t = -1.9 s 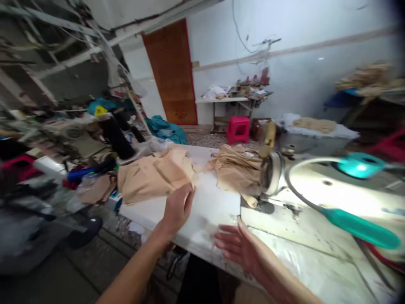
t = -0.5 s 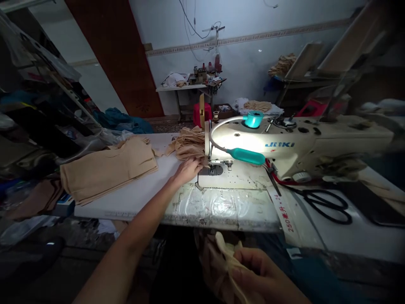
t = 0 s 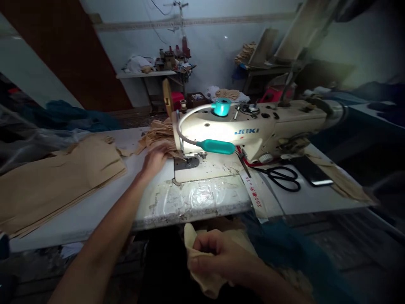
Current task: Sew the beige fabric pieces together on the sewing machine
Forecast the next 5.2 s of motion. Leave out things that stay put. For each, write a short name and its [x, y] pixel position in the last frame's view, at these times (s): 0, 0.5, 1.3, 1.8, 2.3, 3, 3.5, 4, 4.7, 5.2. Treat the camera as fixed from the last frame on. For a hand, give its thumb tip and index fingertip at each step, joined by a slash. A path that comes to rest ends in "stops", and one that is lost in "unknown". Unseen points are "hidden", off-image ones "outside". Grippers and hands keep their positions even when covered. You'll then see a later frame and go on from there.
beige fabric garment panel: [204, 266] [196, 261] [208, 237] [220, 242] [208, 243] [198, 219] [194, 214] [189, 225] [194, 199] [191, 189]
left hand: [168, 153]/[173, 149] [160, 149]/[159, 147] [191, 219]/[190, 227] [211, 237]/[214, 236] [184, 235]/[172, 236] [157, 235]/[154, 232] [135, 214]/[140, 212] [148, 236]/[129, 233] [163, 177]/[162, 175] [167, 159]/[164, 155]
right hand: [190, 273]/[198, 263] [184, 287]/[189, 277] [234, 238]/[217, 219] [215, 228]/[214, 235] [232, 239]/[225, 229] [224, 177]/[225, 183] [224, 204]/[235, 204] [224, 193]/[220, 195] [211, 174]/[218, 174] unknown

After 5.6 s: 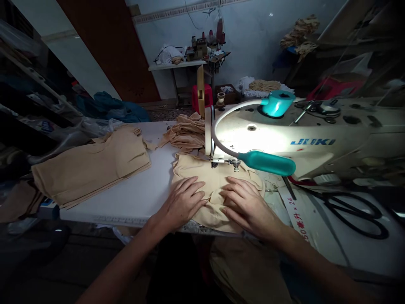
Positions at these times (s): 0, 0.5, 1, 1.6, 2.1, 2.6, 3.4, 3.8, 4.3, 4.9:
smaller beige fabric piece: hidden hidden hidden hidden hidden hidden hidden [272, 292] [275, 298] [290, 300]
left hand: [203, 199]/[205, 194] [195, 199]/[200, 198] [205, 220]/[206, 207] [200, 193]/[199, 191] [200, 180]/[201, 165] [191, 205]/[195, 197] [186, 213]/[194, 200] [277, 301]/[279, 301] outside [295, 297]/[289, 295]
right hand: [227, 204]/[222, 195] [265, 198]/[262, 199] [251, 212]/[251, 214] [239, 189]/[243, 193] [219, 185]/[220, 168] [230, 214]/[223, 202] [280, 252]/[269, 248] outside/[293, 303] unknown

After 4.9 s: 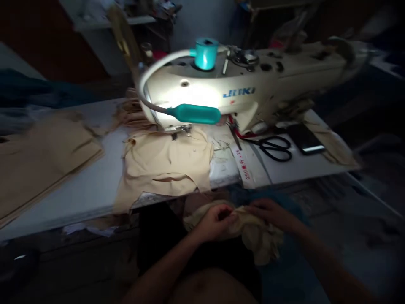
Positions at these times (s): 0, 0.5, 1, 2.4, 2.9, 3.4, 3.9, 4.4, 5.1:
beige fabric garment panel: [166, 164] [166, 164] [171, 167] [181, 174] [181, 175] [180, 177] [176, 170] [177, 170] [171, 172]
smaller beige fabric piece: [239, 221] [219, 227] hidden [131, 152] [131, 154] [130, 155] [130, 154] [131, 151] [128, 151]
left hand: [241, 218]/[239, 218] [221, 214]/[220, 224] unknown
right hand: [246, 209]/[257, 220] [228, 225]/[232, 229] [199, 160]/[197, 159] unknown

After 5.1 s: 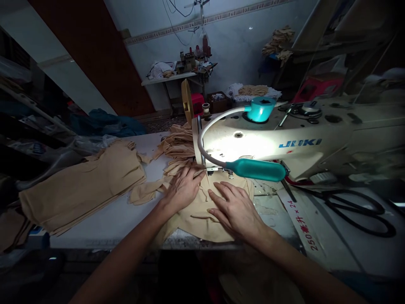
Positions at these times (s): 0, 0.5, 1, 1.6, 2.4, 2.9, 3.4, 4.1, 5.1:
beige fabric garment panel: [204, 209] [201, 205] [202, 201] [209, 204] [215, 201] [220, 201] [219, 201] [211, 201] [209, 199]
right hand: [211, 207]/[208, 191] [210, 202]/[208, 187] [211, 197]/[209, 182] [211, 196]/[209, 181] [353, 202]/[350, 184] unknown

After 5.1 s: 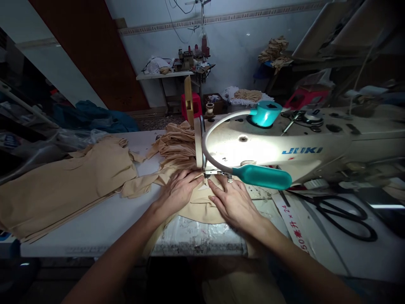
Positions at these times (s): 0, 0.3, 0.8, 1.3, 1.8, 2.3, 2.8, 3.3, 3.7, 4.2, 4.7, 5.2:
beige fabric garment panel: [206, 203] [202, 202] [217, 218] [223, 216] [217, 212] [222, 221] [220, 221] [223, 223] [221, 222] [221, 228] [222, 229] [224, 226]
smaller beige fabric piece: [161, 179] [160, 179] [171, 196] [175, 200] [186, 196] [187, 203] [186, 214] [190, 216] [187, 212] [188, 222] [189, 224] [189, 210]
left hand: [192, 184]/[206, 177] [190, 181]/[203, 176] [217, 209]/[210, 196] [220, 209]/[213, 189] [191, 230]/[204, 215] [182, 235]/[187, 244] outside [181, 223]/[176, 223] [178, 240]/[177, 248] [171, 242]/[169, 252] [176, 241]/[173, 251] [199, 247]/[209, 239]

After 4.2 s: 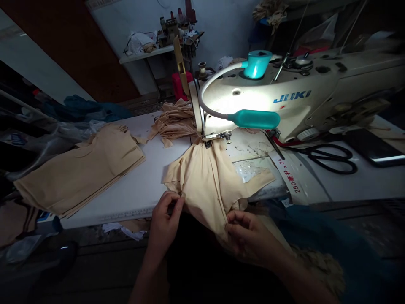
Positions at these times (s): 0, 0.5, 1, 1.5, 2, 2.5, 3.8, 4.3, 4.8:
beige fabric garment panel: [225, 182] [225, 183] [227, 181] [225, 174] [225, 169] [228, 172] stops
smaller beige fabric piece: [196, 182] [197, 184] [196, 173] [193, 173] [194, 171] [194, 173] [201, 182] [197, 178] [194, 184]
left hand: [184, 197]/[184, 205] [188, 197]/[186, 204] [207, 197]/[215, 191] [214, 207]/[219, 197] [218, 209]/[220, 197] [217, 213]/[219, 206] [203, 195]/[199, 195] [182, 182]/[182, 174] [212, 174]/[214, 181]

